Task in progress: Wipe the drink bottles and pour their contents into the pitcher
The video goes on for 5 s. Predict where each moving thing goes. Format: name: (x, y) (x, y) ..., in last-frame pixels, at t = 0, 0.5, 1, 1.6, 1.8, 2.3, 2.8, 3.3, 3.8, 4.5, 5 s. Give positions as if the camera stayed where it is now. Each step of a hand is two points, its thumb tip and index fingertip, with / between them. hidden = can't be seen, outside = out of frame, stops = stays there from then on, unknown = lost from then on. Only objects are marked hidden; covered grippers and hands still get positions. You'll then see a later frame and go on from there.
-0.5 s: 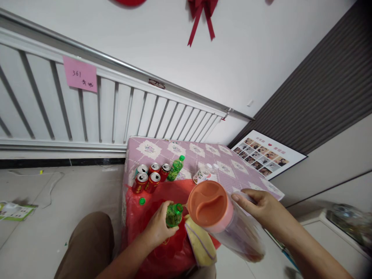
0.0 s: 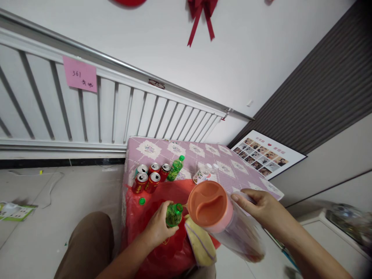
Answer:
clear pitcher with orange lid: (225, 219) (225, 220) (225, 220) (225, 220) (225, 220) (223, 220) (215, 224) (209, 191) (194, 186) stops
right hand: (229, 194)/(247, 209) (230, 194)/(244, 209) (230, 194)/(246, 207) (229, 194)/(245, 207) (229, 194)/(245, 207) (227, 196)/(246, 208) (231, 200)/(244, 216) (233, 187)/(232, 200) (212, 190)/(208, 198) (213, 232)/(209, 235) (183, 220)/(185, 202)

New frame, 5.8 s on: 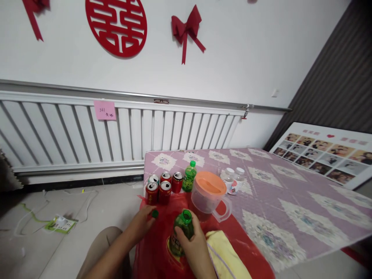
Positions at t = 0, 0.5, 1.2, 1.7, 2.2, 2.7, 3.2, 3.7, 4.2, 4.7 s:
green bottle cap: (155, 214) (156, 214) (161, 228) (180, 259) (205, 251) (195, 216) (189, 215) stops
left hand: (153, 220)/(161, 210) (154, 218)/(158, 215) (162, 231)/(164, 225) (175, 255)/(183, 255) (177, 250)/(174, 236) (188, 235)/(187, 211) stops
right hand: (178, 226)/(183, 210) (179, 227)/(184, 210) (184, 231)/(193, 207) unknown

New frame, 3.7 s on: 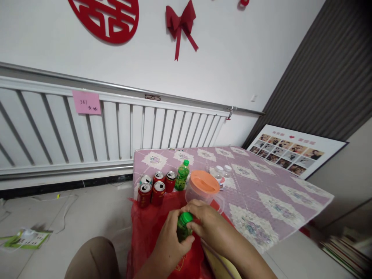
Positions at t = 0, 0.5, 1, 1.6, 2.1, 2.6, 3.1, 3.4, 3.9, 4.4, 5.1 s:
green bottle cap: (187, 218) (186, 216) (186, 215) (189, 208) (186, 217) stops
right hand: (194, 224)/(184, 224) (191, 221)/(185, 222) (189, 222)/(185, 221) (192, 216)/(182, 206) (193, 224)/(181, 220) (194, 224)/(180, 223) (194, 224)/(183, 224) (188, 223)/(184, 222) (183, 217)/(188, 216) (186, 225)/(181, 215) (195, 225)/(182, 220)

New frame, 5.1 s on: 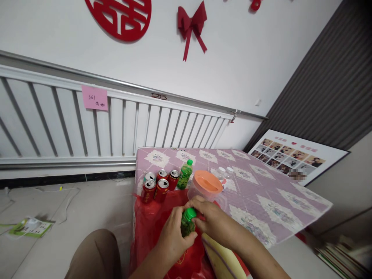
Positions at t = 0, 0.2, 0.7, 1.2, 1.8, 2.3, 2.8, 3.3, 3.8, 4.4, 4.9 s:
green plastic bottle: (187, 226) (187, 226) (187, 227) (186, 227) (185, 227) (185, 227) (185, 227) (185, 233) (184, 235) (184, 234) (183, 231)
green bottle cap: (191, 212) (191, 213) (191, 213) (190, 212) (190, 213) (190, 213) (190, 214) (186, 215) (183, 215) stops
yellow cloth: (224, 260) (224, 260) (224, 260) (224, 260) (224, 260) (224, 260) (224, 260) (224, 260) (228, 255) (237, 263) (216, 254)
right hand: (200, 221)/(188, 217) (201, 221)/(188, 219) (196, 219)/(190, 220) (185, 214)/(192, 212) (188, 217)/(191, 209) (189, 221)/(189, 211) (189, 218)/(190, 216) (228, 222)/(225, 225) (214, 259)/(211, 231) (218, 246)/(220, 221) (199, 236)/(198, 214)

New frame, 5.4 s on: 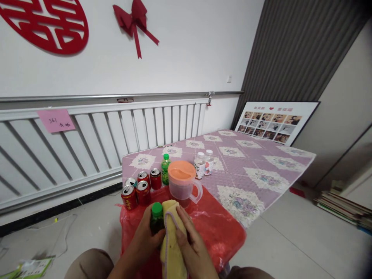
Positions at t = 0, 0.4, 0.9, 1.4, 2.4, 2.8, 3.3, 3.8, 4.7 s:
yellow cloth: (173, 240) (168, 238) (166, 238) (169, 239) (172, 241) (174, 243) (173, 244) (173, 234) (175, 226)
left hand: (166, 227)/(161, 206) (161, 230)/(160, 201) (161, 229)/(157, 205) (160, 231)/(159, 205) (155, 226)/(156, 206) (152, 228)/(153, 202) (154, 228)/(154, 205) (155, 224)/(154, 203) (152, 227)/(156, 205)
right hand: (176, 227)/(176, 207) (167, 234)/(174, 209) (167, 228)/(171, 208) (169, 229)/(172, 208) (170, 229)/(170, 208) (173, 231)/(171, 210) (170, 228)/(170, 208) (173, 219)/(174, 198) (172, 216)/(166, 196)

